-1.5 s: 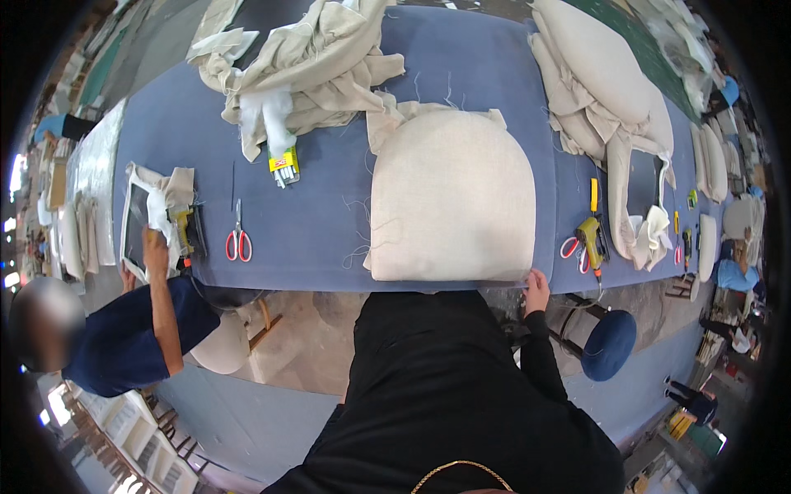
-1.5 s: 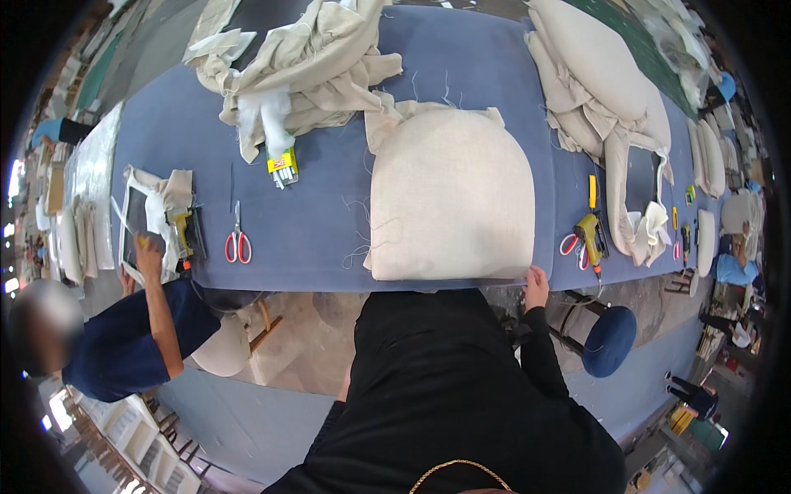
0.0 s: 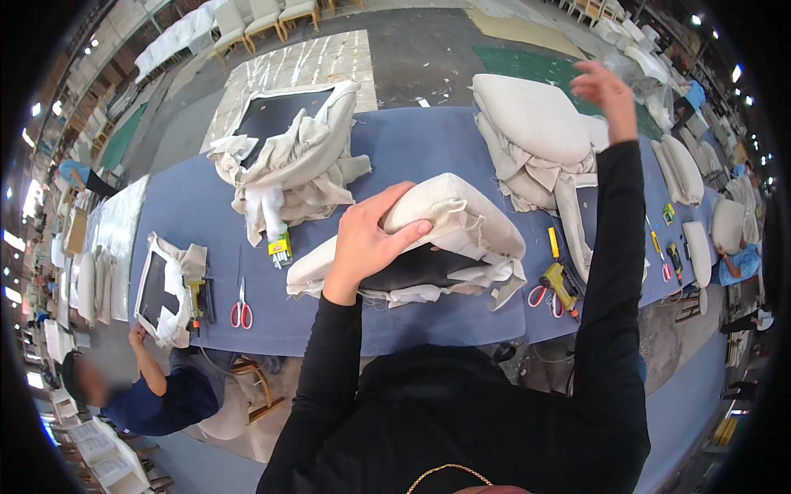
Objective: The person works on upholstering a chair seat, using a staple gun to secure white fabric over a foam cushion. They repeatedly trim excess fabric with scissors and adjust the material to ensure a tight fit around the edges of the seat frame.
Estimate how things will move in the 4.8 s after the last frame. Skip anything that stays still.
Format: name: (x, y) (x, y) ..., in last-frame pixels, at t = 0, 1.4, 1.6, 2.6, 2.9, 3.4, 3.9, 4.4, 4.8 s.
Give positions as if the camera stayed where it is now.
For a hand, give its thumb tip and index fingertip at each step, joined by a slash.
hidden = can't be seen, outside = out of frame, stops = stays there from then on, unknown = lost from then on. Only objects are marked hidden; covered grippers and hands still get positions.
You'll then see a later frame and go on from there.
beige fabric-covered chair seat cushion: (420, 243) (408, 271) (411, 268) (439, 328) (470, 345) (445, 260) (434, 271) (432, 279) (486, 271)
left hand: (432, 230)/(414, 193) (479, 270)/(470, 238) (472, 265)/(466, 239) (312, 297)/(324, 298) (353, 313)/(370, 301) (354, 277)/(347, 261) (351, 319)/(361, 312) (359, 272)/(353, 253) (315, 226)/(325, 222)
right hand: (589, 92)/(577, 91) (460, 273)/(471, 213) (486, 260)/(489, 207) (542, 319)/(526, 269) (588, 279)/(560, 271) (533, 240)/(519, 236) (517, 274)/(507, 278) (498, 239)/(499, 221) (582, 210)/(561, 206)

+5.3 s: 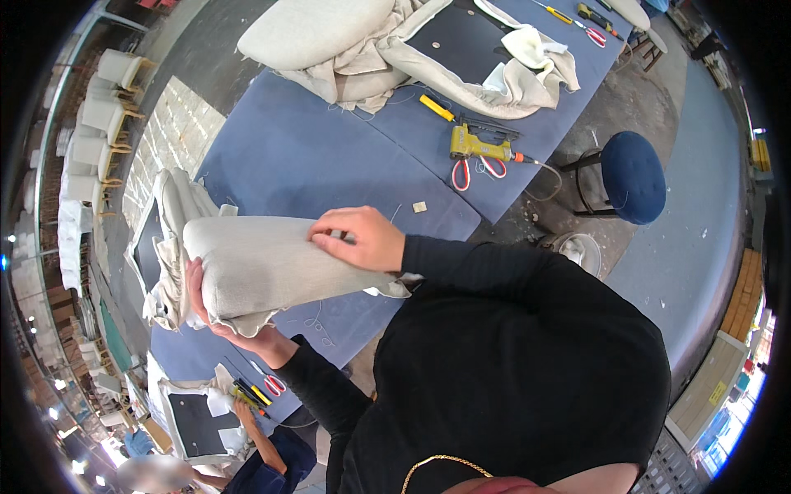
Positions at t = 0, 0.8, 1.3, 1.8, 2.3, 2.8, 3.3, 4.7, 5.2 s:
beige fabric-covered chair seat cushion: (284, 263) (294, 264) (293, 282) (277, 269) (273, 255) (278, 242) (248, 290) (311, 201) (327, 185)
scissors with red and white handles: (476, 161) (476, 161) (476, 161) (476, 161) (469, 168) (370, 191) (189, 358) (300, 322) (306, 320)
left hand: (207, 328)/(191, 270) (212, 318)/(197, 267) (214, 362)/(194, 303) (219, 329)/(205, 278) (195, 300)/(199, 255) (180, 280)/(217, 235) (210, 331)/(193, 318) (298, 337)/(299, 337) (380, 319)/(374, 321)
right hand: (325, 239)/(319, 232) (446, 132)/(448, 121) (443, 143)/(434, 126) (448, 114)/(443, 101) (476, 171)/(492, 153) (402, 186)/(379, 161) (212, 354)/(186, 283) (187, 193)/(192, 178) (168, 225)/(175, 175)

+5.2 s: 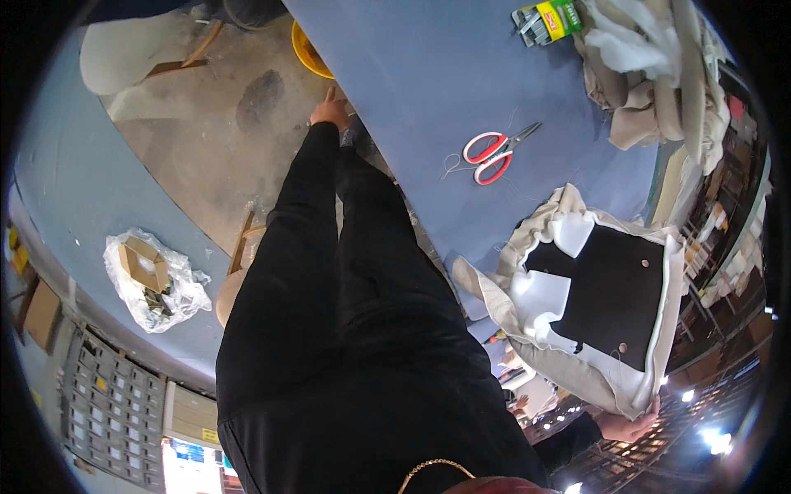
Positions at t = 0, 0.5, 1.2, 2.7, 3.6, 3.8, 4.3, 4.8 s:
beige fabric-covered chair seat cushion: (591, 303) (579, 301) (572, 299) (538, 255) stops
left hand: (347, 114)/(342, 99) (338, 109)/(331, 98) (454, 319)/(459, 309) (483, 373)/(488, 359) (484, 372)/(486, 356) (483, 370)/(483, 355) (489, 365)/(494, 353) (469, 346)/(475, 333)
right hand: (655, 411)/(660, 393) (623, 424)/(645, 422) (610, 387)/(618, 385) (484, 367)/(489, 363) (484, 355)/(480, 356) (483, 353)/(477, 353) (493, 369)/(496, 347) (481, 357)/(487, 340)

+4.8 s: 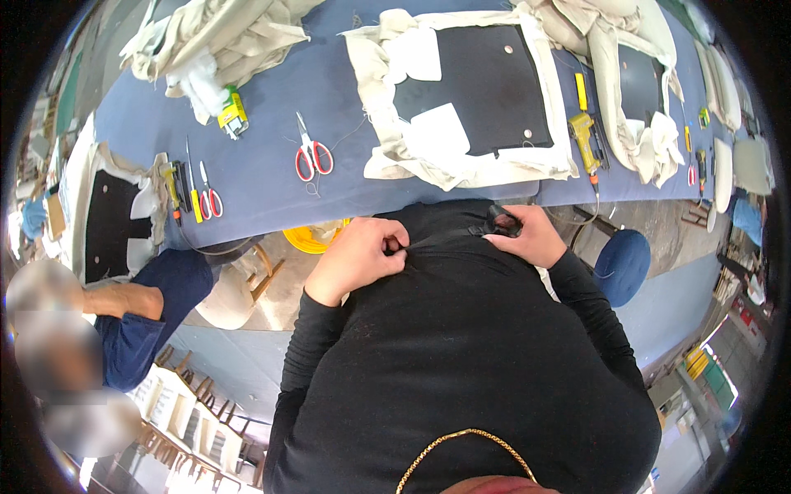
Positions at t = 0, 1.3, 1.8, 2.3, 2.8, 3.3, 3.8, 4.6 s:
beige fabric-covered chair seat cushion: (460, 99) (460, 99) (460, 99) (460, 99) (460, 99) (462, 93) (491, 29) (371, 101)
left hand: (400, 262)/(402, 247) (484, 232)/(482, 224) (483, 233)/(481, 225) (474, 235)/(471, 222) (454, 199)/(452, 196) (405, 140)/(394, 126) (433, 192)/(428, 175) (323, 169)/(290, 108)
right hand: (487, 241)/(495, 216) (495, 216)/(499, 219) (499, 206)/(498, 216) (513, 221)/(508, 220) (527, 169)/(524, 157) (544, 96)/(559, 100) (564, 58)/(569, 6) (494, 44)/outside

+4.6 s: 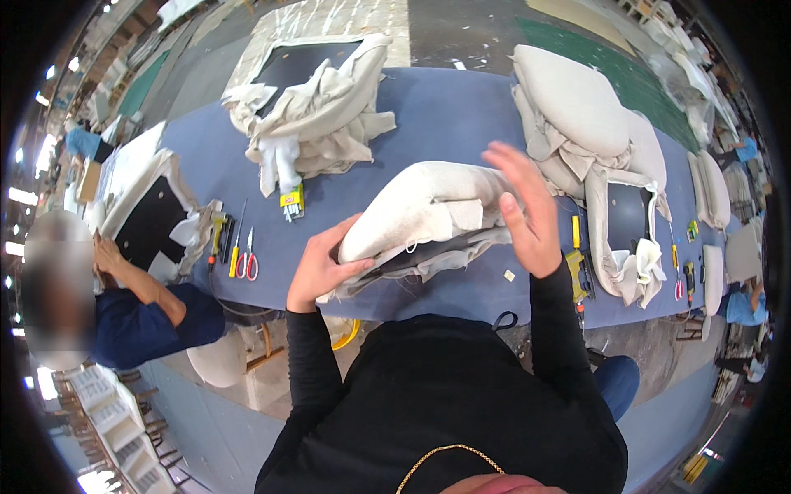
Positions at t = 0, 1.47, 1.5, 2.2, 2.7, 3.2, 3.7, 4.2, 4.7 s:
beige fabric-covered chair seat cushion: (420, 225) (456, 233) (456, 231) (446, 192) (467, 188) (478, 202) (468, 197) (460, 188) (457, 189)
scissors with red and white handles: (350, 253) (350, 253) (350, 253) (374, 224) (466, 238) (470, 221) (471, 223) (466, 223) (467, 215)
left hand: (374, 264)/(362, 214) (416, 172)/(413, 161) (395, 183)/(392, 175) (400, 244)/(388, 237) (462, 268)/(462, 230) (458, 241)/(463, 208) (454, 236)/(462, 207) (448, 235)/(458, 204) (450, 231)/(459, 199)
right hand: (498, 199)/(496, 163) (505, 226)/(517, 158) (516, 221)/(532, 157) (524, 162)/(524, 122) (507, 177)/(515, 163) (513, 173)/(514, 169) (502, 174)/(508, 172) (500, 175)/(502, 170) (507, 172)/(501, 157)

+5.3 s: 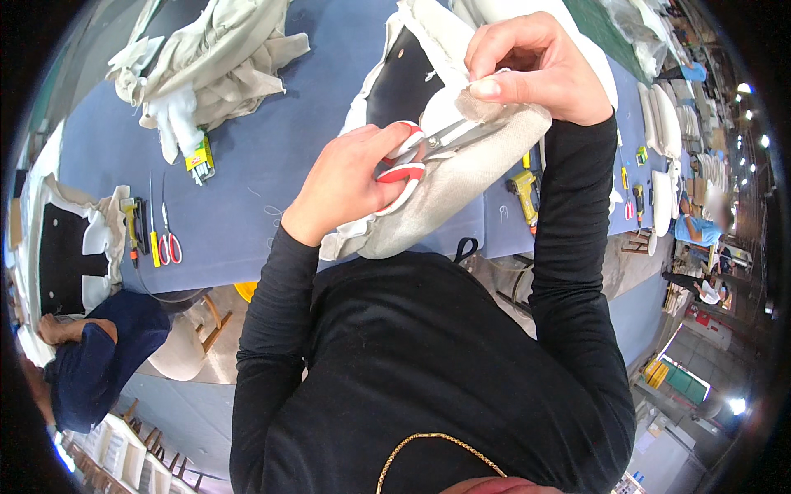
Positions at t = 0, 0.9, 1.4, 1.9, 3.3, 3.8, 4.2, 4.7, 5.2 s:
beige fabric-covered chair seat cushion: (435, 136) (436, 136) (425, 127) (429, 144) (377, 108) (425, 156) (416, 147) (408, 152) (378, 176)
scissors with red and white handles: (419, 153) (434, 157) (442, 200) (402, 245) (285, 208) stops
left hand: (398, 174)/(411, 135) (410, 175)/(422, 144) (421, 238)/(417, 203) (394, 272)/(398, 249) (446, 214)/(387, 159) (455, 173)/(434, 128) (424, 157)/(434, 141) (405, 230)/(415, 218) (327, 321)/(330, 308)
right hand: (484, 96)/(486, 86) (480, 99)/(482, 92) (468, 104)/(461, 92) (476, 118)/(464, 105) (474, 178)/(476, 116) (465, 162)/(488, 88) (458, 143)/(474, 73) (468, 165)/(476, 101) (406, 166)/(418, 95)

